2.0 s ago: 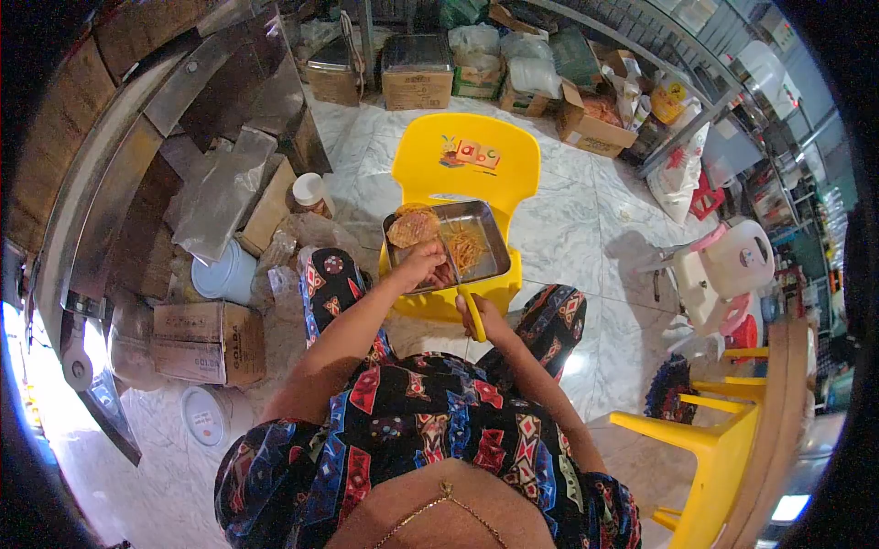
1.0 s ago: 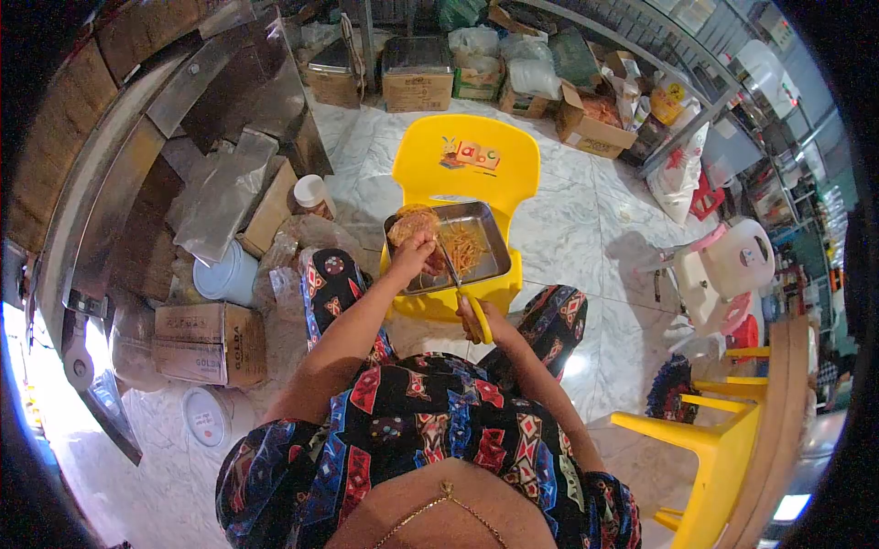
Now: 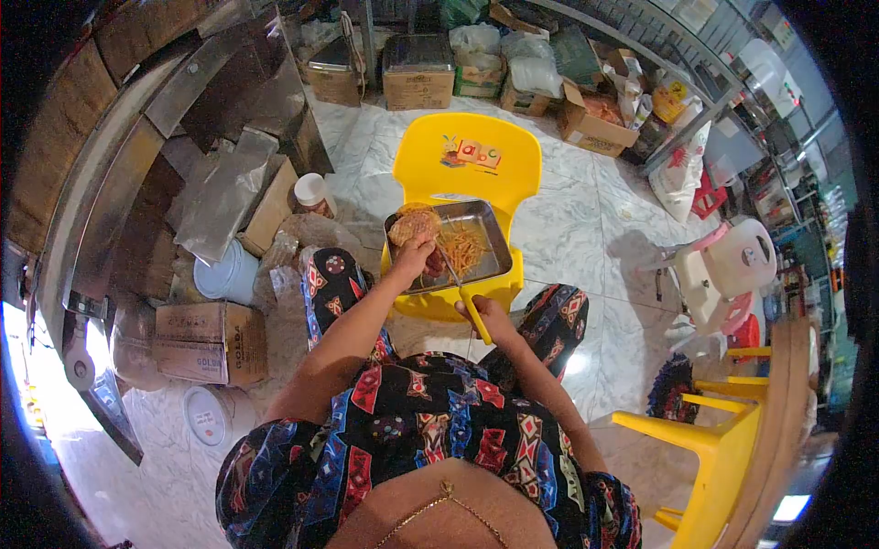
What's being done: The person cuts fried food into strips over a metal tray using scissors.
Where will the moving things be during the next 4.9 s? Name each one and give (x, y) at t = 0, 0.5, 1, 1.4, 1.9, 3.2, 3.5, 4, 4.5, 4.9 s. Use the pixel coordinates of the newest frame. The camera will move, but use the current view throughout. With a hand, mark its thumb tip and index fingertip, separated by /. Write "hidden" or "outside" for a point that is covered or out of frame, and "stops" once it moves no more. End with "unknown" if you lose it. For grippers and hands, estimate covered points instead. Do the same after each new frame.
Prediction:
yellow-handled scissors: (463, 292) (461, 291) (462, 290) (463, 290) (462, 291) (464, 289) (472, 282) (485, 279) stops
left hand: (433, 243)/(438, 245) (434, 241)/(438, 249) (439, 243)/(440, 249) (438, 245)/(440, 252) (438, 249)/(440, 256) (442, 251)/(443, 256) (439, 248)/(439, 253) (410, 238)/(407, 230) (408, 231)/(410, 212) (412, 233)/(414, 213)
right hand: (460, 305)/(469, 313) (458, 304)/(460, 312) (460, 300)/(459, 309) (458, 301)/(463, 310) (456, 306)/(469, 309) (462, 298)/(465, 311) (475, 288)/(463, 309) (485, 284)/(475, 301) (484, 291)/(478, 307) (480, 296)/(477, 310)

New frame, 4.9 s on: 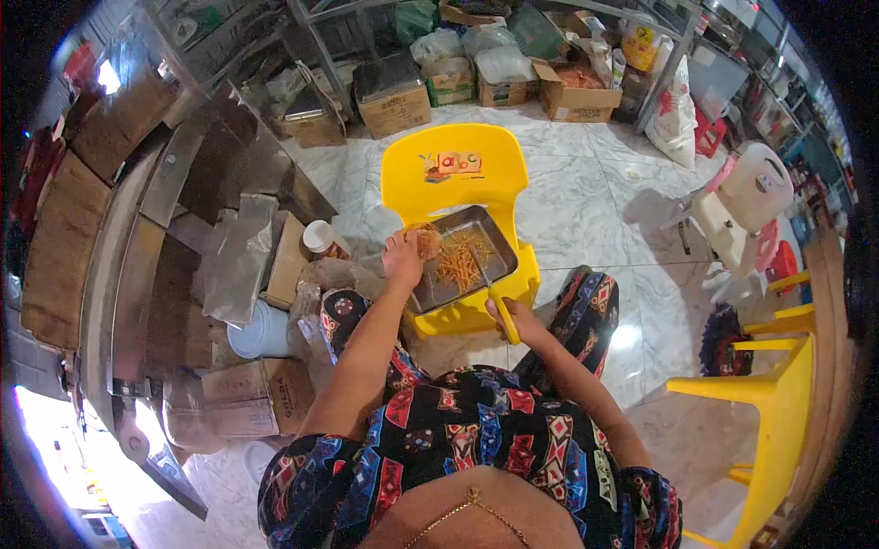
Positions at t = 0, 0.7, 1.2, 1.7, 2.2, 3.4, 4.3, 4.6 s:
yellow-handled scissors: (492, 290) (488, 292) (477, 300) (487, 277) (489, 264) (479, 291) stops
round flat fried food piece: (423, 243) (417, 250) (417, 248) (411, 244) (415, 241) (434, 256) (439, 257) (447, 269)
left hand: (415, 257)/(412, 237) (411, 253)/(406, 244) (408, 246)/(405, 226) (404, 241)/(398, 232) (403, 232)/(400, 227) (432, 247)/(436, 246) (435, 247)/(438, 242) (442, 253)/(446, 250)
right hand: (490, 303)/(494, 316) (486, 309)/(490, 317) (477, 321)/(488, 324) (485, 293)/(488, 303) (475, 293)/(485, 282) (478, 307)/(481, 310) stops

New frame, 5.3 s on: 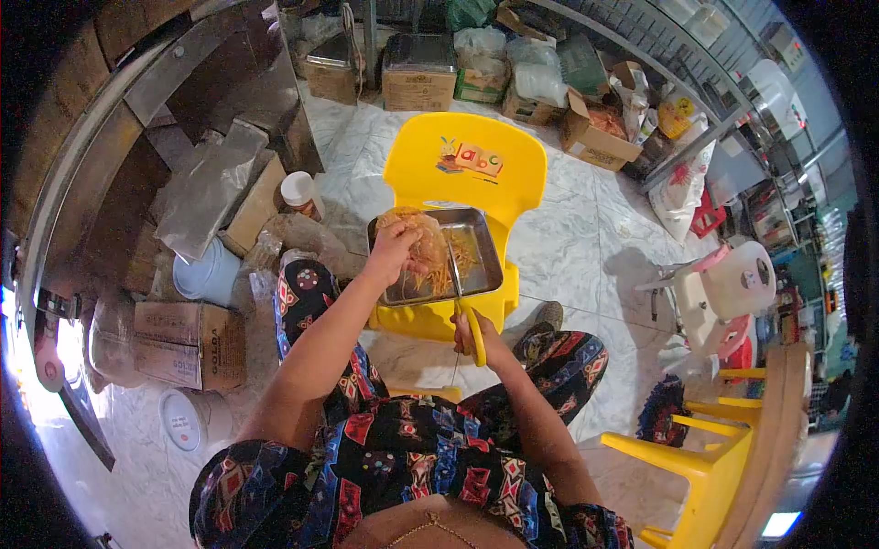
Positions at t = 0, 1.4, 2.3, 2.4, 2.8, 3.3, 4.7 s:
round flat fried food piece: (424, 244) (435, 270) (424, 247) (424, 249) (423, 250) (433, 268) (424, 250)
left hand: (420, 230)/(422, 226) (434, 251)/(435, 249) (421, 232)/(424, 230) (423, 235)/(426, 234) (423, 234)/(424, 232) (432, 249)/(435, 241) (421, 234)/(422, 231)

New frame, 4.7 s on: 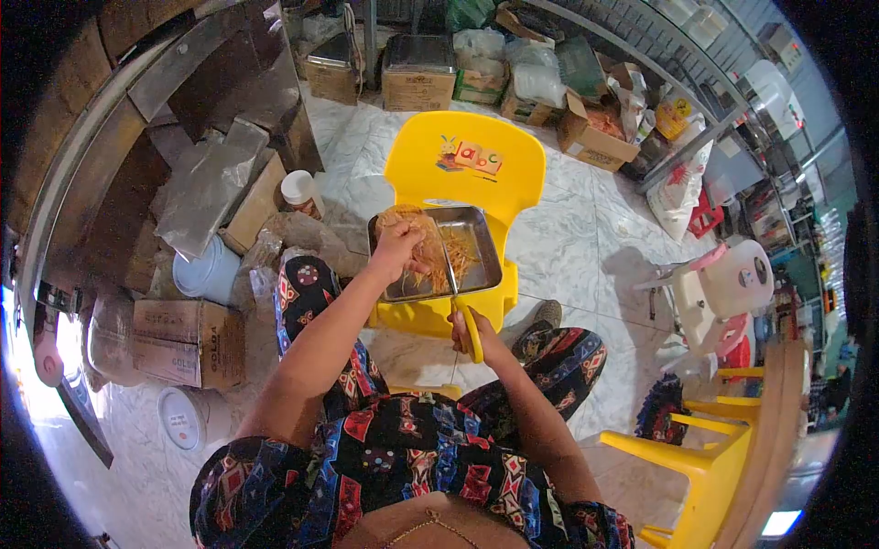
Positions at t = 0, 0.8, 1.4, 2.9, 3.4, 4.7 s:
round flat fried food piece: (424, 246) (432, 264) (441, 276) (436, 266) (437, 273) (436, 273)
left hand: (422, 230)/(423, 228) (436, 249)/(431, 235) (445, 266)/(448, 263) (437, 242)/(440, 243) (441, 252)/(445, 253) (440, 251)/(443, 253)

